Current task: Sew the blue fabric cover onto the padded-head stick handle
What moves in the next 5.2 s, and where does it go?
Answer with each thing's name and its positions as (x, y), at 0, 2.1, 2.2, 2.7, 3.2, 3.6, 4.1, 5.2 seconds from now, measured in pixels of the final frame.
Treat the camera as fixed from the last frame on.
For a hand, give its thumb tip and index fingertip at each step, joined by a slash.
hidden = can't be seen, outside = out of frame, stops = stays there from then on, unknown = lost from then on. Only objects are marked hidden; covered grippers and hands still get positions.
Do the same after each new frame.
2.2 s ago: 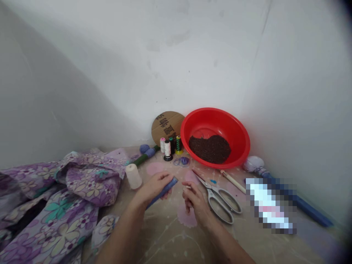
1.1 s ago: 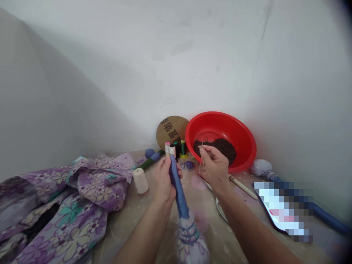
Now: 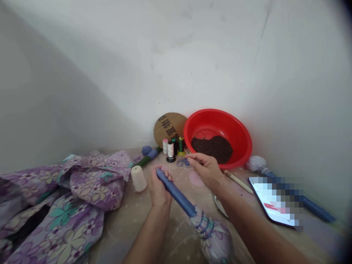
blue-covered stick with padded floral head: (188, 208) (192, 208) (191, 207) (189, 205) (189, 205) (188, 205) (190, 205) (175, 174)
sewing needle with white thread: (185, 156) hidden (167, 173) (168, 174) (168, 175) (167, 174) (170, 173) (228, 120)
left hand: (156, 166)/(162, 167) (169, 177)/(165, 168) (169, 177)/(165, 169) (168, 179)/(163, 170) (168, 179)/(163, 171) (168, 179)/(164, 171) (171, 176)/(163, 168) (158, 172)/(151, 168)

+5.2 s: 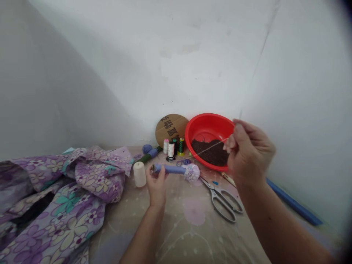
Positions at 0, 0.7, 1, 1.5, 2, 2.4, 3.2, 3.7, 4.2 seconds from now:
sewing needle with white thread: (233, 122) (163, 169) (161, 172) (157, 174) (156, 174) (155, 174) (158, 174) (162, 173) (163, 168)
left hand: (162, 167)/(155, 164) (160, 174)/(156, 162) (151, 171)/(156, 165) stops
right hand: (240, 128)/(235, 121) (167, 173)/(162, 169) (165, 178)/(160, 172) (163, 180)/(158, 175) (162, 179)/(157, 175) (161, 178)/(155, 175) (162, 177)/(158, 174) (166, 175)/(163, 177) (167, 170)/(163, 172)

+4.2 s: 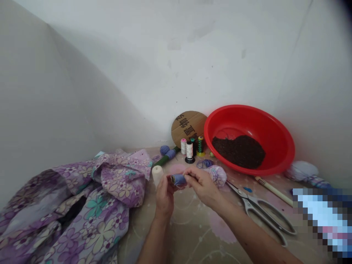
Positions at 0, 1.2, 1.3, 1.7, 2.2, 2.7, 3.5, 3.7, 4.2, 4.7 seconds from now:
blue-covered stick with padded floral head: (198, 177) (202, 171) (205, 169) (209, 168) (212, 167) (213, 169) (213, 170) (213, 170) (205, 172) (207, 171)
left hand: (168, 177)/(175, 177) (185, 175)/(190, 169) (189, 174)/(194, 167) (193, 167)/(197, 160) (206, 165)/(209, 163) (199, 163)/(199, 165) (199, 163)/(196, 169) (197, 163)/(193, 171) (188, 166)/(185, 176) (186, 169)/(186, 179)
right hand: (186, 177)/(183, 179) (191, 177)/(189, 167) (195, 174)/(194, 164) (207, 168)/(204, 161) (214, 166)/(210, 158) (212, 167)/(208, 160) (204, 174)/(200, 164) (205, 176)/(200, 163) (199, 175)/(194, 168) (197, 174)/(193, 168)

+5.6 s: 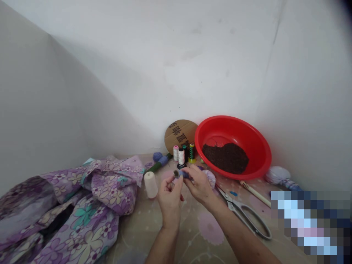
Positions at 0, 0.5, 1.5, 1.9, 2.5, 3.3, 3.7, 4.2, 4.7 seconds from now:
blue-covered stick with padded floral head: (195, 176) (194, 177) (188, 177) stops
sewing needle with white thread: hidden hidden (170, 187) (169, 183) (168, 184) (165, 189) (165, 188) (165, 185) (164, 177)
left hand: (180, 178)/(175, 176) (176, 181)/(171, 179) (163, 180)/(161, 186) (163, 181)/(160, 187) (162, 180)/(160, 188) (163, 181)/(161, 187) stops
right hand: (184, 178)/(181, 173) (181, 180)/(176, 174) (175, 190)/(170, 191) (173, 188)/(168, 184) (172, 190)/(166, 186) (168, 190)/(165, 194) (167, 189)/(166, 193) (167, 187)/(167, 189) unknown

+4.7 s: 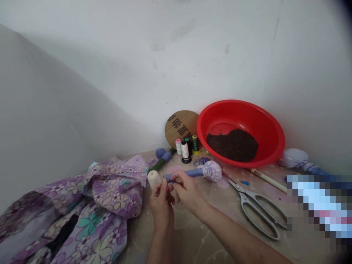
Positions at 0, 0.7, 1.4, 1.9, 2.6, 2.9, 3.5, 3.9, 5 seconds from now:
sewing needle with white thread: (167, 177) (162, 165) (170, 167) (172, 160) (168, 172) (171, 165) (175, 153) (186, 147) (174, 182)

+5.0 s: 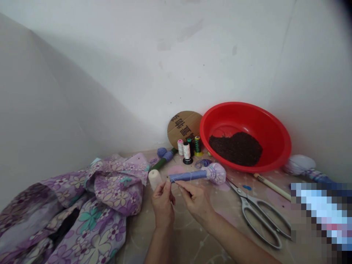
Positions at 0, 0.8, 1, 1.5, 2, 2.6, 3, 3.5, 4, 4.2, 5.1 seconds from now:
right hand: (182, 189)/(174, 183) (178, 192)/(170, 188) (178, 191)/(171, 189) (178, 194)/(171, 189) (179, 195)/(173, 186) (184, 186)/(177, 181) (185, 185)/(176, 178) (182, 184)/(173, 179) (182, 183)/(173, 179) (183, 182)/(173, 179) (179, 183)/(173, 178)

